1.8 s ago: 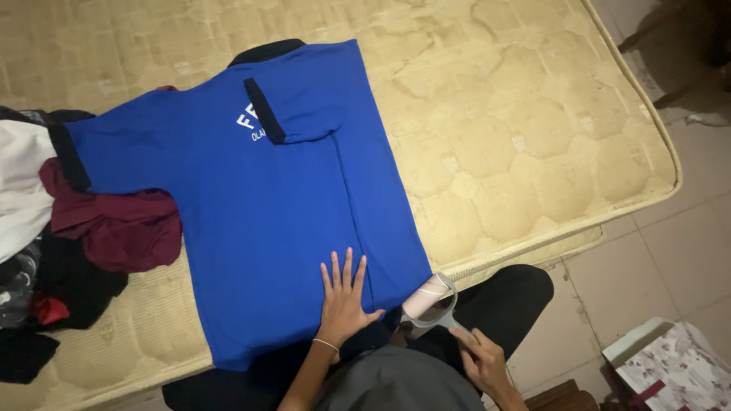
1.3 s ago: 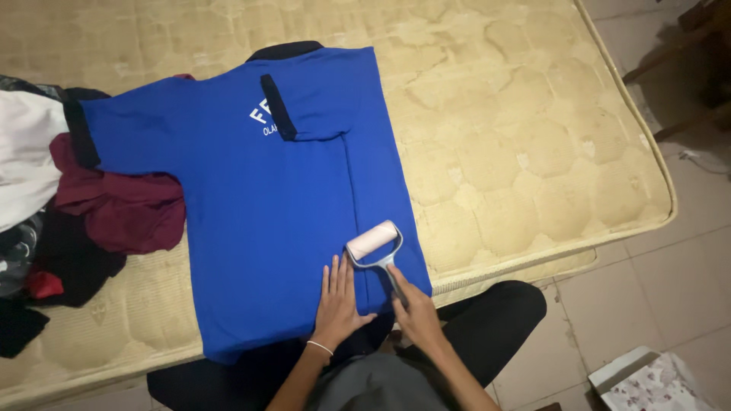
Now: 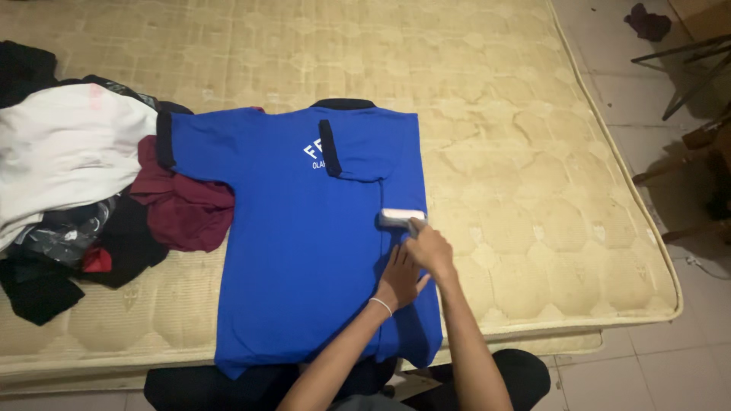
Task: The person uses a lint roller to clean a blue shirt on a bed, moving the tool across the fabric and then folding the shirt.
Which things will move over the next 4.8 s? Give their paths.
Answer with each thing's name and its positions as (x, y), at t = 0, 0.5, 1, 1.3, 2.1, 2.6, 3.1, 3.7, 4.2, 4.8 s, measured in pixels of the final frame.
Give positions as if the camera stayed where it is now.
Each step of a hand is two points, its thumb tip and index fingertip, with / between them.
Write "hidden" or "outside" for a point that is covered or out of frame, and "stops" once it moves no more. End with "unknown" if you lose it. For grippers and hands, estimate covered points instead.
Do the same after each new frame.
blue polo shirt: (320, 228) (320, 228) (320, 228) (320, 228) (313, 222) (310, 220) (309, 221) (328, 214) stops
lint roller with gray handle: (405, 223) (413, 175) (409, 122) (472, 166) (491, 214) (489, 212) (497, 216) (497, 209) (394, 173) (385, 112)
left hand: (428, 278)/(419, 249) (421, 225)/(409, 205) (413, 231)/(406, 208) (414, 228)/(406, 207) (343, 162)/(328, 140) (366, 145)/(358, 106) (420, 158)/(409, 128) (392, 199)/(381, 178) (398, 203)/(388, 179) (400, 201)/(390, 176)
right hand: (409, 240)/(413, 222) (419, 186)/(420, 168) (403, 147)/(412, 123) (461, 184)/(475, 173) (476, 234)/(496, 224) (475, 235)/(495, 224) (479, 237)/(500, 228) (481, 233)/(501, 220) (395, 197)/(399, 175) (385, 131)/(392, 111)

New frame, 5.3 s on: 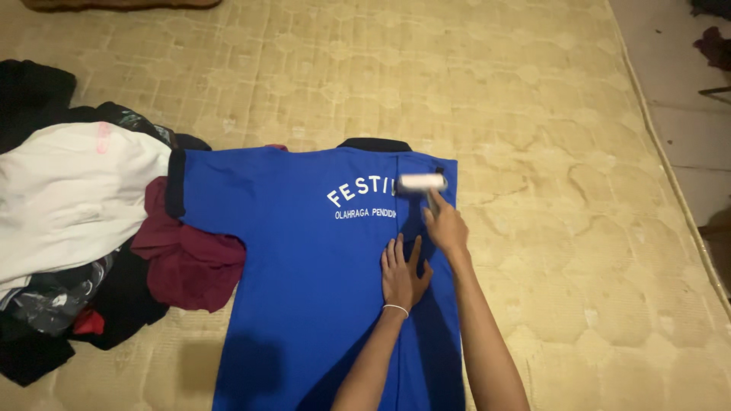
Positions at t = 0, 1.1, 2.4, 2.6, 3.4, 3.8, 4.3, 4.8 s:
lint roller with gray handle: (424, 191) (423, 215) (454, 320) (451, 288) (484, 268) (523, 261) (525, 268) (525, 268)
left hand: (425, 264)/(416, 235) (347, 295)/(339, 270) (308, 306)/(299, 283) (298, 310)/(289, 290) (294, 319)/(284, 300) (293, 323)/(282, 304) (254, 353)/(225, 340) (282, 361)/(277, 348)
right hand: (423, 211)/(430, 188) (425, 231)/(433, 209) (447, 352)/(461, 326) (446, 321)/(458, 295) (475, 298)/(489, 279) (486, 263)/(519, 244) (212, 225)/(226, 184) (240, 185)/(244, 179)

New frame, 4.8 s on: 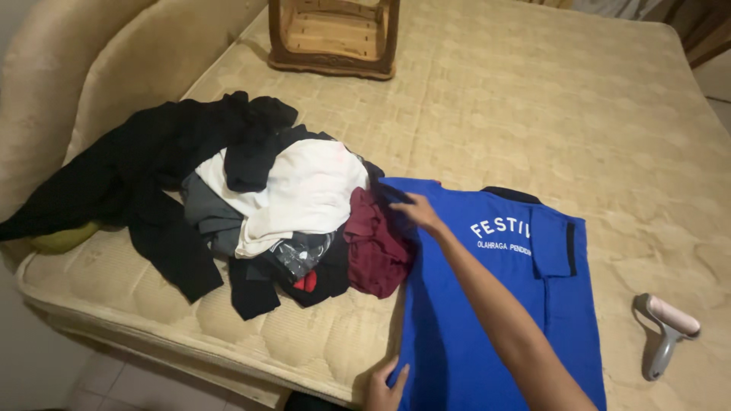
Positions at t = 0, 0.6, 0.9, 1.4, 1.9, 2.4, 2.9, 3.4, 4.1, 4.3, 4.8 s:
blue polo shirt: (491, 299) (509, 317) (508, 315) (505, 307) (498, 310) (494, 301) (502, 298) (505, 297) (503, 312) (503, 312) (507, 325)
left hand: (408, 367)/(401, 355) (465, 369)/(464, 342) (492, 390)/(483, 358) (469, 406)/(455, 381) (473, 377)/(466, 373) (441, 211)/(444, 201) (460, 196)/(458, 193) (474, 191)/(468, 184) (449, 314)/(434, 300) (447, 374)/(428, 349) outside/(420, 406)
right hand: (395, 206)/(396, 202) (505, 204)/(504, 200) (543, 236)/(539, 238) (538, 231)/(537, 231) (551, 236)/(547, 250) (553, 239)/(551, 243) (566, 245)/(559, 248) (575, 240)/(574, 246) (524, 360)/(538, 350) (487, 405)/(509, 401) outside

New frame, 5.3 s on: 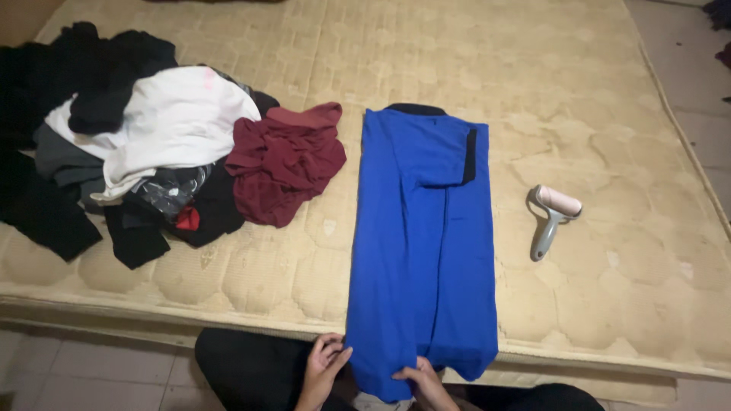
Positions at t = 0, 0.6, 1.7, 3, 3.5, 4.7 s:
blue polo shirt: (425, 242) (426, 235) (426, 227) stops
lint roller with gray handle: (553, 216) (553, 216) (393, 206) (388, 105) (394, 157) (567, 204)
left hand: (349, 355)/(341, 339) (357, 368)/(343, 342) (415, 311)/(409, 285) (386, 238)/(388, 227) (387, 239)/(389, 229) (380, 244)/(383, 232)
right hand: (397, 375)/(391, 368) (462, 339)/(459, 336) (388, 231)/(398, 206) (385, 122)/(391, 103) (399, 164)/(400, 153) (553, 214)/(580, 206)

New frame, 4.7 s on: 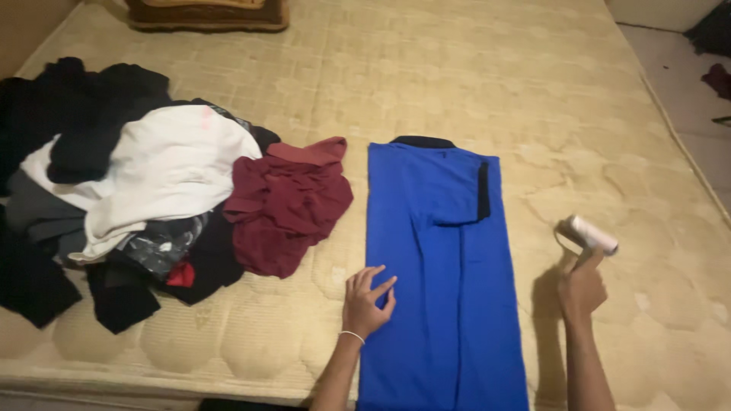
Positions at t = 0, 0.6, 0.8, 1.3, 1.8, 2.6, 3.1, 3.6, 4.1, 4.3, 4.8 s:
lint roller with gray handle: (586, 245) (592, 259) (590, 256) (585, 265) (453, 284) (425, 367) (405, 280) (420, 363) (395, 353) (403, 355) (419, 404)
left hand: (391, 292)/(394, 279) (382, 290)/(388, 279) (380, 291)/(386, 280) (421, 299)/(403, 276) (453, 392)/(442, 352) (376, 398)/(356, 387) outside/(349, 390) outside/(357, 408) outside stops
right hand: (572, 257)/(599, 247) (568, 280)/(597, 267) (568, 278)/(595, 265) (561, 287)/(591, 273) (456, 329)/(462, 300) outside/(427, 384) (403, 320)/(406, 288) outside/(433, 390) (423, 385)/(414, 366) (434, 385)/(423, 354) outside/(437, 398)

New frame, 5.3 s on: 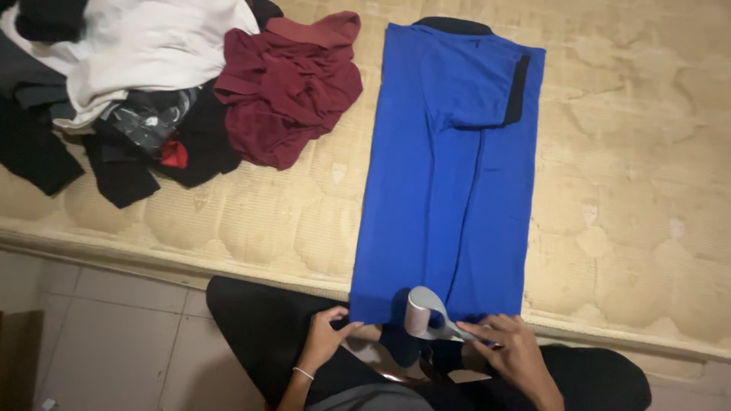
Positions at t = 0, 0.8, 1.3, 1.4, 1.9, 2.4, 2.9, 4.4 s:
lint roller with gray handle: (436, 321) (429, 274) (439, 226) (437, 223) (434, 155) (412, 124) (412, 41) (610, 170)
left hand: (360, 323)/(353, 316) (392, 316)/(394, 299) (408, 254)/(410, 235) (415, 253)/(411, 242) (426, 251)/(424, 223) (396, 177)/(390, 163) (392, 176)/(391, 163) (517, 104)/(488, 85)
right hand: (471, 344)/(457, 322) (414, 326)/(433, 292) (437, 254)/(442, 227) (437, 243)/(441, 221) (434, 173)/(443, 148) (406, 148)/(413, 124) (402, 71)/(413, 43) (575, 190)/(610, 178)

